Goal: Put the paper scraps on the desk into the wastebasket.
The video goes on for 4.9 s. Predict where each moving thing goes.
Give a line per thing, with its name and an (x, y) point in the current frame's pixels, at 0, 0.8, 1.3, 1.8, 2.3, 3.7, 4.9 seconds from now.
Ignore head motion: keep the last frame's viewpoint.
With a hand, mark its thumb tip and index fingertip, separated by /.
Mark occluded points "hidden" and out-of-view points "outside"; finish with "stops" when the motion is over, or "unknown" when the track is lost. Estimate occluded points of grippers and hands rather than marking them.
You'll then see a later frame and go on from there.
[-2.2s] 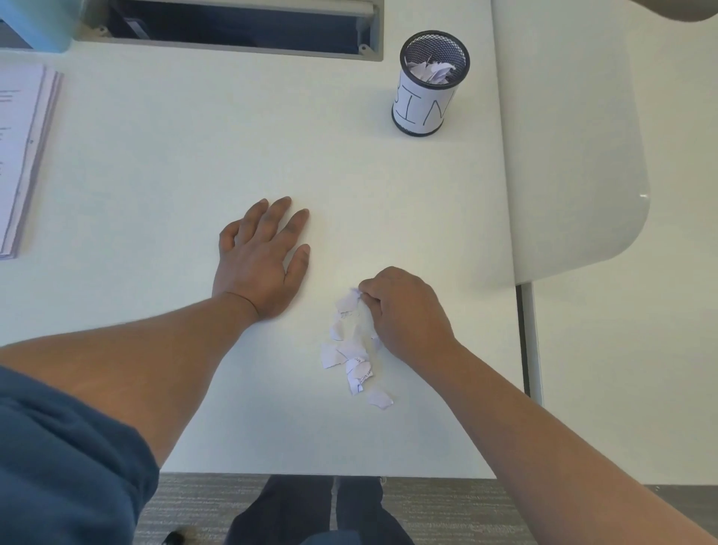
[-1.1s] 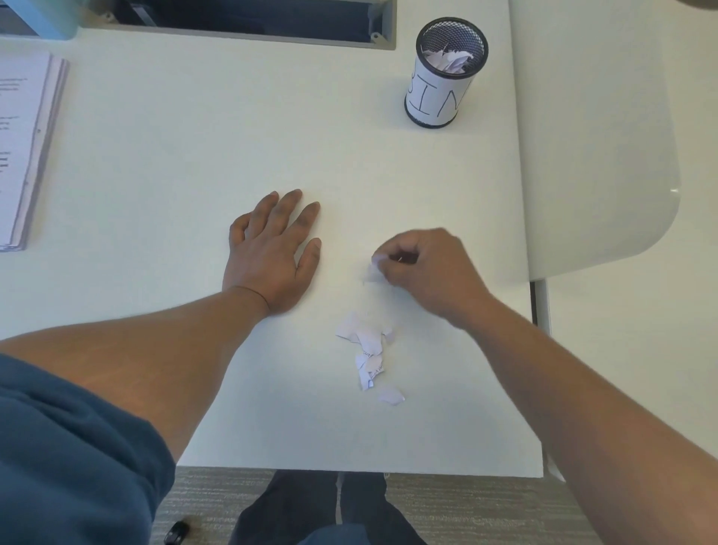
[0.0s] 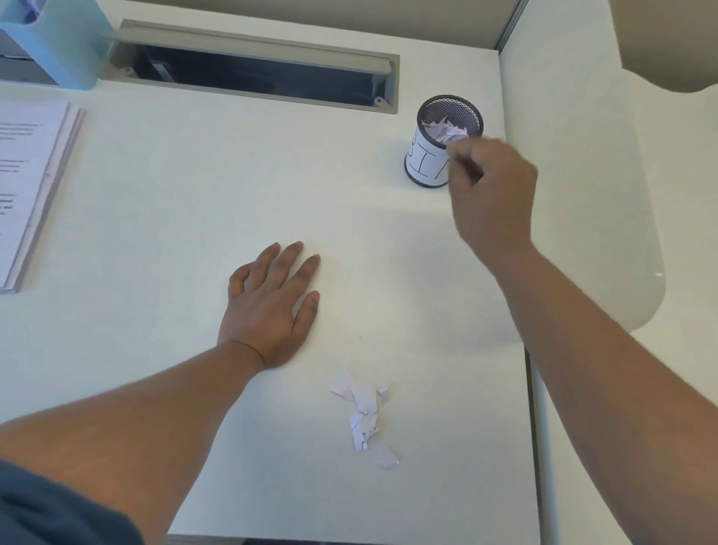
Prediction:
bunch of torn paper scraps: (366, 398) (366, 400) (369, 372) (434, 188) (444, 104) hidden hidden
left hand: (309, 292)/(309, 257) (309, 294)/(309, 258) (309, 293)/(309, 257) (309, 293)/(310, 257) (309, 293)/(310, 258) (338, 324)/(330, 293) (339, 432)/(377, 333)
right hand: (456, 178)/(440, 175) (371, 403)/(359, 400) (389, 370)/(375, 376) (439, 180)/(431, 182) (468, 116)/(455, 97) (427, 306)/(421, 283) (428, 306)/(420, 279)

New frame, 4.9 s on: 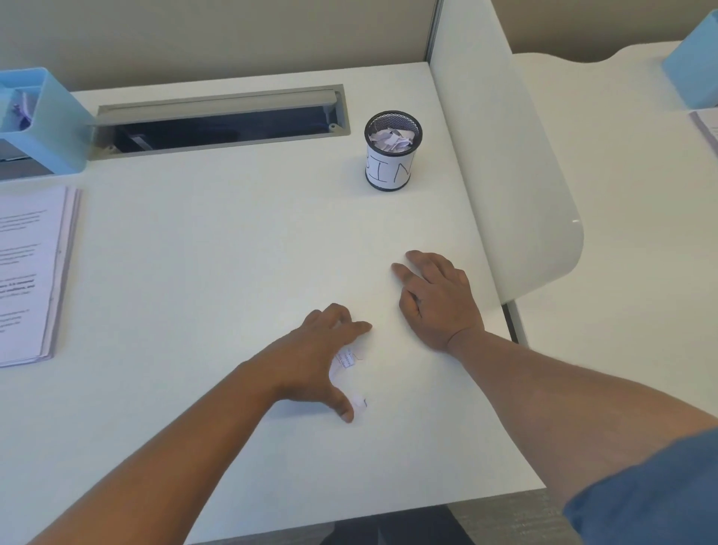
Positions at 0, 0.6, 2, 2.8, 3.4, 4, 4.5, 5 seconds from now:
printed paper scrap: (346, 358) (348, 358) (406, 111) hidden hidden hidden hidden hidden
flat white paper scrap: (361, 373) (361, 373) (361, 373) (361, 373) (373, 345) (384, 169) hidden hidden
left hand: (354, 414)/(370, 324) (333, 376)/(368, 331) (384, 138)/(387, 140) (364, 183)/(378, 177) (383, 355)/(380, 326) (372, 161)/(381, 156) (369, 118)/(376, 127) (353, 212)/(368, 207)

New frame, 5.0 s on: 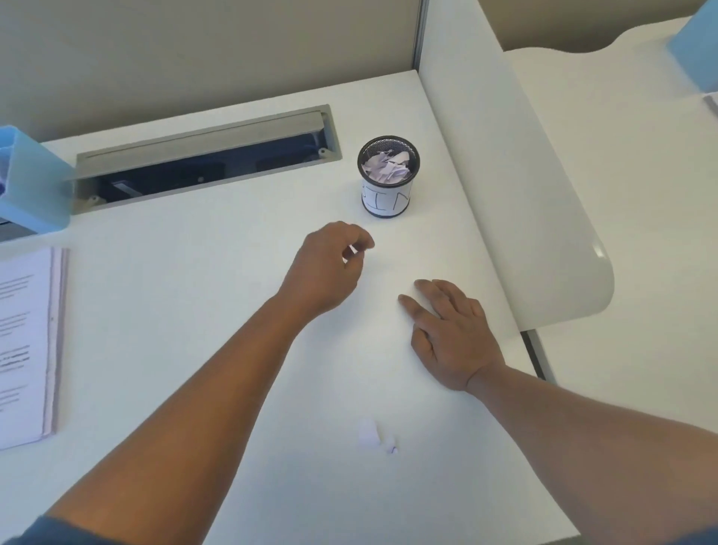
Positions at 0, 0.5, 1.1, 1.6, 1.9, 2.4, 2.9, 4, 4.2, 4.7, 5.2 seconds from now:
white paper scrap pieces: (377, 436) (388, 447) (370, 359) (354, 274) (372, 156) (392, 147) (389, 155) stops
left hand: (353, 253)/(369, 246) (406, 459)/(373, 399) (357, 420)/(355, 390) (365, 276)/(361, 270) (376, 159)/(375, 146) (376, 145)/(390, 133) (347, 195)/(367, 172) (364, 369)/(365, 364) (356, 373)/(361, 365) (373, 382)/(372, 374) (348, 376)/(361, 375)

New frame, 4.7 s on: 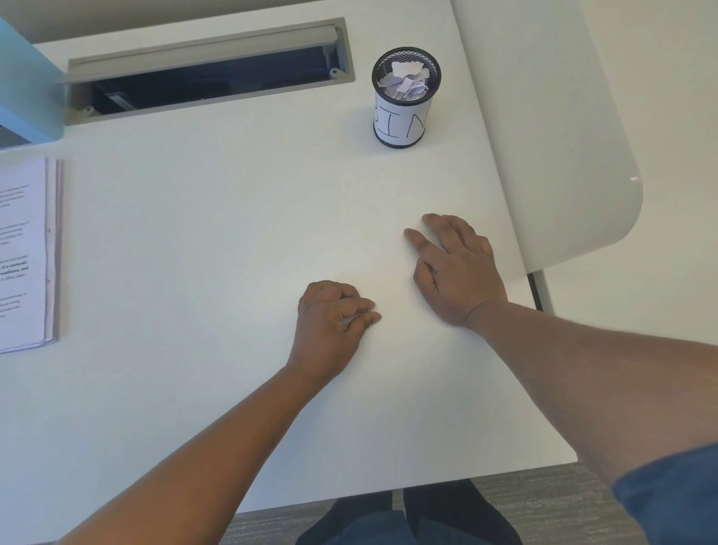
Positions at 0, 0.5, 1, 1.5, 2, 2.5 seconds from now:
left hand: (372, 312)/(371, 305) (348, 304)/(361, 304) (354, 309)/(367, 305) (342, 299)/(360, 306) (346, 164)/(354, 170) (385, 50)/(391, 61)

